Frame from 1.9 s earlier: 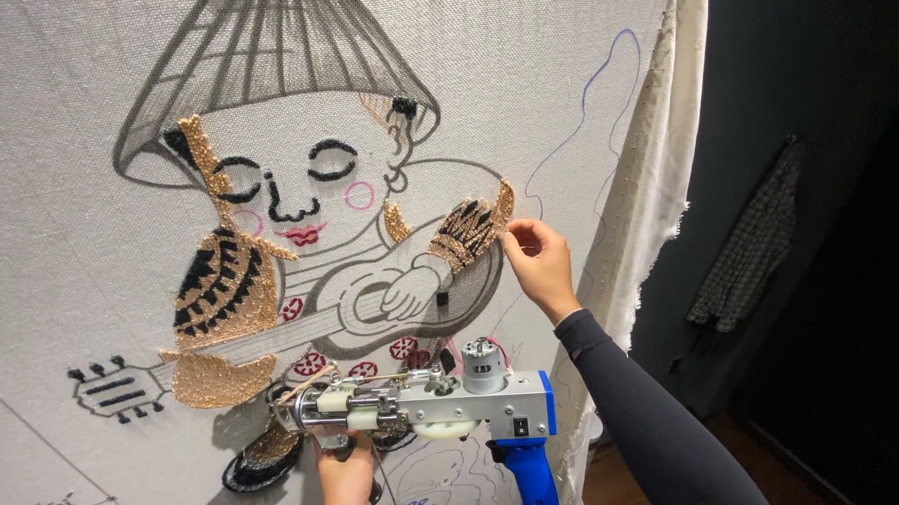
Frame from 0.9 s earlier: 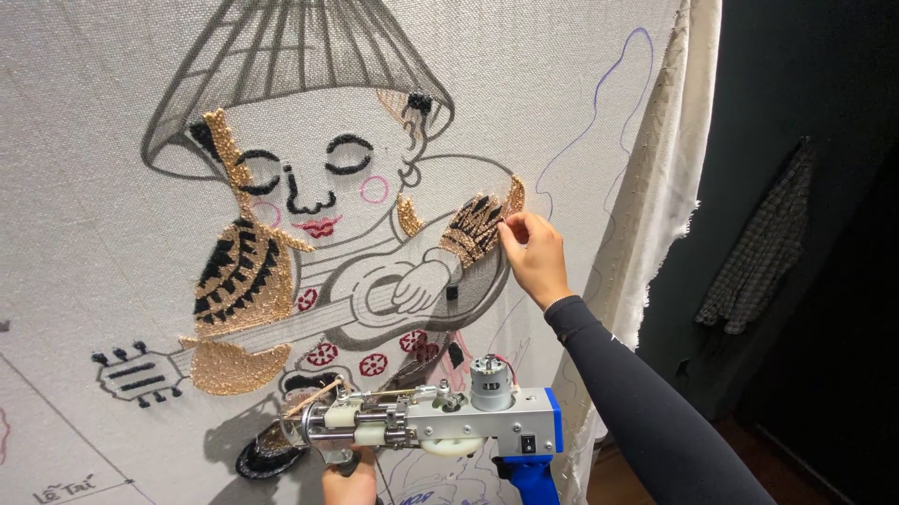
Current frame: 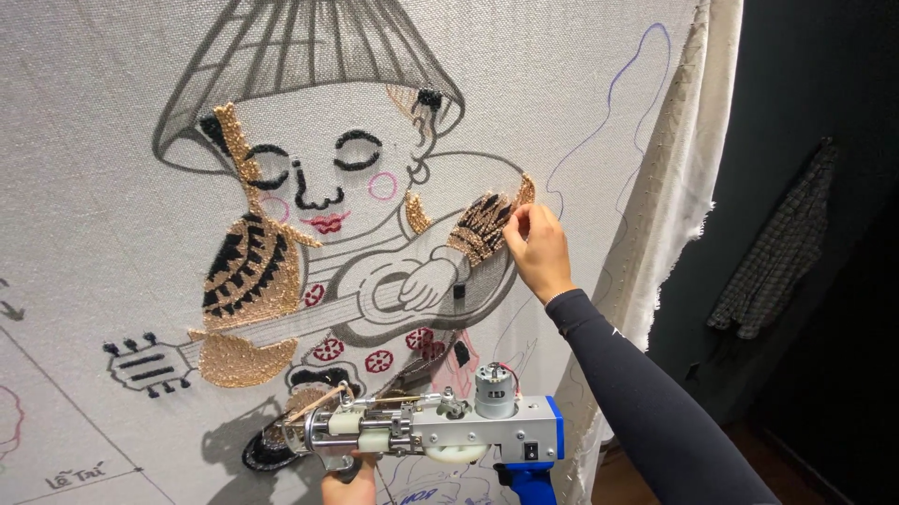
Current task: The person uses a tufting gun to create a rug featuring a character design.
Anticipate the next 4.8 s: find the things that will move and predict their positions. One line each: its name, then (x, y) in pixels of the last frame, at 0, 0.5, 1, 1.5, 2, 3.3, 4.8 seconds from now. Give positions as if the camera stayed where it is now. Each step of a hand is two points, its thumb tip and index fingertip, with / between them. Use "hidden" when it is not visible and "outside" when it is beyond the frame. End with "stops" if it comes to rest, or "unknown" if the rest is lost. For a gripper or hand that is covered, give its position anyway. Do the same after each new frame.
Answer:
silver and blue tufting gun: (458, 431) (460, 436) (459, 440) (456, 440) (460, 438) (477, 428) (692, 330)
left hand: (365, 450)/(361, 444) (371, 452)/(365, 447) (370, 458)/(361, 451) (370, 459)/(361, 453) (375, 456)/(364, 448) (393, 443)/(388, 444) (582, 300)/(580, 305)
right hand: (509, 219)/(515, 220) (516, 240)/(521, 233) (503, 229)/(509, 229) (533, 244)/(538, 238) (510, 248)/(516, 247) (552, 347)/(541, 336) (738, 396)/(682, 395)

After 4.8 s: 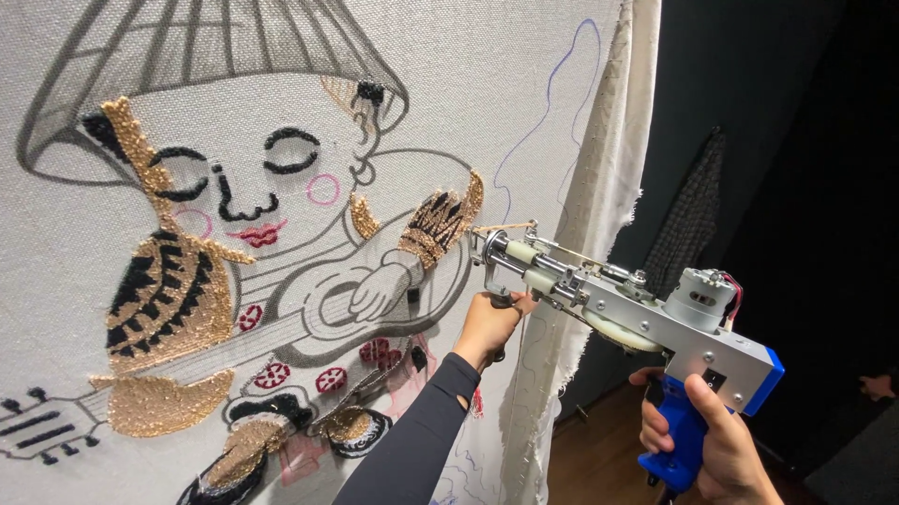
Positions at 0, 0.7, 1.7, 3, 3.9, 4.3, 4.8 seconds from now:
silver and blue tufting gun: (639, 317) (626, 293) (558, 296) (566, 285) (566, 280) (567, 275) (573, 271)
left hand: (534, 300)/(531, 305) (535, 279)/(529, 282) (496, 267)/(488, 271) (491, 261)/(484, 261) (492, 254)/(483, 253) (486, 252)/(483, 257) (495, 248)/(489, 246)
right hand: (691, 375)/(638, 381) (666, 337)/(621, 351) (558, 336)/(551, 339) (575, 317)/(547, 345) (578, 309)/(546, 332) (581, 309)/(547, 335) (589, 305)/(552, 331)

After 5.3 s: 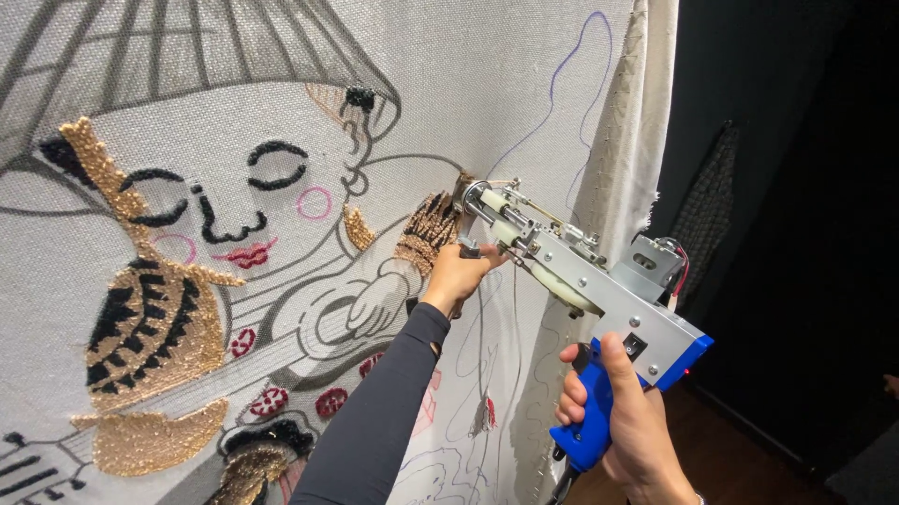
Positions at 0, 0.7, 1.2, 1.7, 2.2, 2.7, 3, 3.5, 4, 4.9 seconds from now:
silver and blue tufting gun: (591, 288) (654, 308) (676, 326) (647, 325) (625, 309) (578, 318) (586, 303) (590, 293) (601, 281) (686, 320)
left hand: (494, 259)/(493, 253) (545, 281)/(549, 286) (561, 295)/(560, 298) (543, 306)/(543, 308) (532, 290)/(532, 296) (508, 275)/(497, 270) (505, 271)/(492, 268) (509, 257)/(493, 262) (511, 247)/(497, 249) (569, 285)/(569, 286)
right hand: (614, 335)/(570, 361) (710, 370)/(628, 375) (748, 402)/(648, 395) (707, 390)/(627, 397) (682, 371)/(609, 379) (583, 366)/(569, 360) (615, 350)/(568, 367) (621, 337)/(577, 364) (631, 330)/(584, 355) (758, 394)/(660, 381)

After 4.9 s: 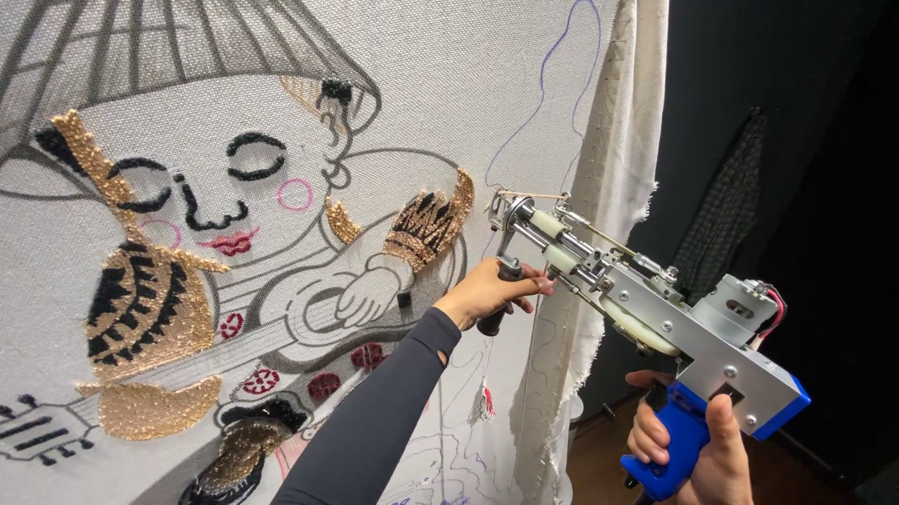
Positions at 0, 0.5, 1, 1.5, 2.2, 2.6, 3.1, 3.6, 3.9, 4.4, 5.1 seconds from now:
silver and blue tufting gun: (660, 320) (667, 331) (649, 338) (637, 333) (624, 327) (614, 320) (558, 313) (549, 313) (543, 306) (548, 295) (553, 288)
left hand: (543, 283)/(547, 284) (464, 211)/(454, 202) (463, 239)/(452, 239) (458, 215)/(450, 214) (478, 279)/(472, 273) (493, 295)/(479, 297) (475, 296)/(460, 290) (430, 285)/(414, 288) (427, 288)/(410, 286) (432, 276)/(417, 274) (439, 270)/(422, 269)
right hand: (726, 398)/(635, 382) (727, 406)/(643, 392) (710, 409)/(631, 398) (695, 400)/(621, 397) (679, 393)/(610, 394) (662, 385)/(598, 390) (585, 368)/(547, 369) (578, 367)/(524, 384) (574, 355)/(519, 381) (581, 344)/(523, 370) (586, 338)/(528, 363)

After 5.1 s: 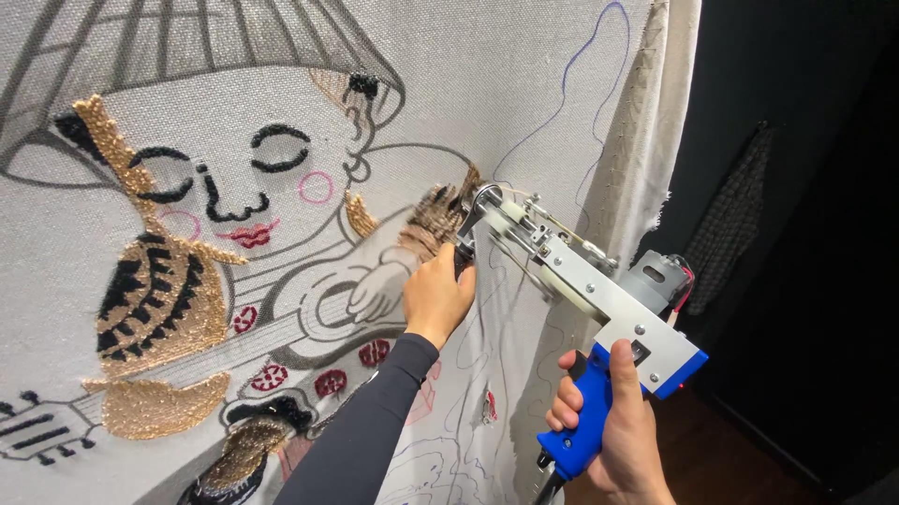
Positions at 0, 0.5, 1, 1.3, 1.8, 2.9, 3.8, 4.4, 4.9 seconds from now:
silver and blue tufting gun: (593, 289) (677, 331) (662, 354) (499, 368) (415, 413) (405, 408) (636, 328) (696, 300) (684, 287)
left hand: (471, 264)/(453, 262) (557, 292)/(561, 275) (529, 316)/(533, 316) (407, 380)/(410, 382) (336, 437)/(336, 435) (328, 452)/(329, 445) (517, 315)/(522, 316) (557, 276)/(568, 276) (551, 268)/(560, 270)
right hand: (632, 342)/(566, 364) (744, 406)/(646, 397) (772, 440)/(661, 417) (740, 365)/(577, 341) (485, 231)/(495, 217) (458, 251)/(483, 195) (703, 397)/(655, 400) (736, 369)/(682, 371) (725, 357)/(673, 363)

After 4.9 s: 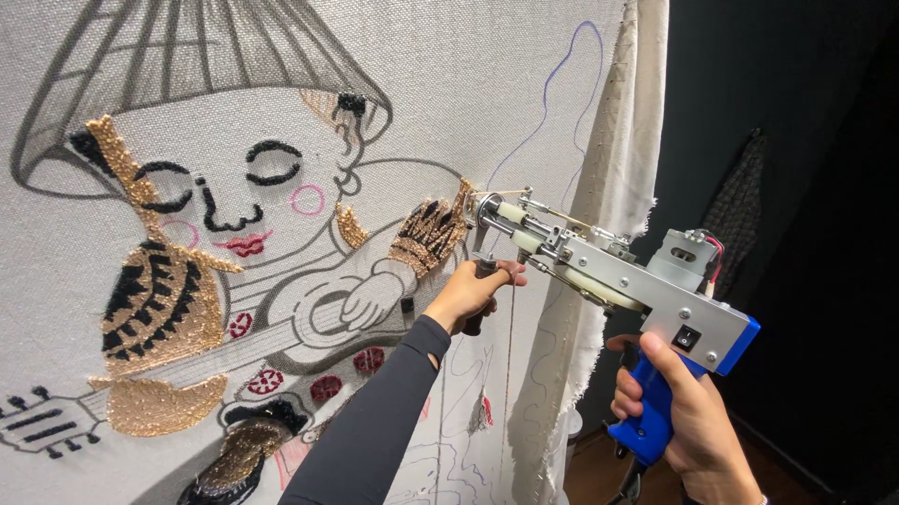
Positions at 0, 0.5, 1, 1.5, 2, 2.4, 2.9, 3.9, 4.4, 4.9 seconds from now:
silver and blue tufting gun: (624, 279) (580, 272) (581, 256) (625, 282) (663, 294) (678, 303) (664, 311) (623, 364) (606, 395) (599, 391)
left hand: (510, 269)/(521, 272) (486, 261)/(494, 260) (487, 247)/(494, 248) (522, 264)/(531, 258) (536, 264)/(546, 263) (469, 203)/(487, 203) (491, 249)/(503, 240) (508, 331)/(516, 333) (499, 349)/(507, 353) (505, 349)/(511, 357)
right hand: (652, 337)/(615, 348) (595, 330)/(558, 339) (597, 307)/(561, 329) (640, 348)/(601, 347) (698, 371)/(639, 360) (710, 381)/(655, 372) (702, 386)/(643, 377) (668, 434)/(611, 433) unknown

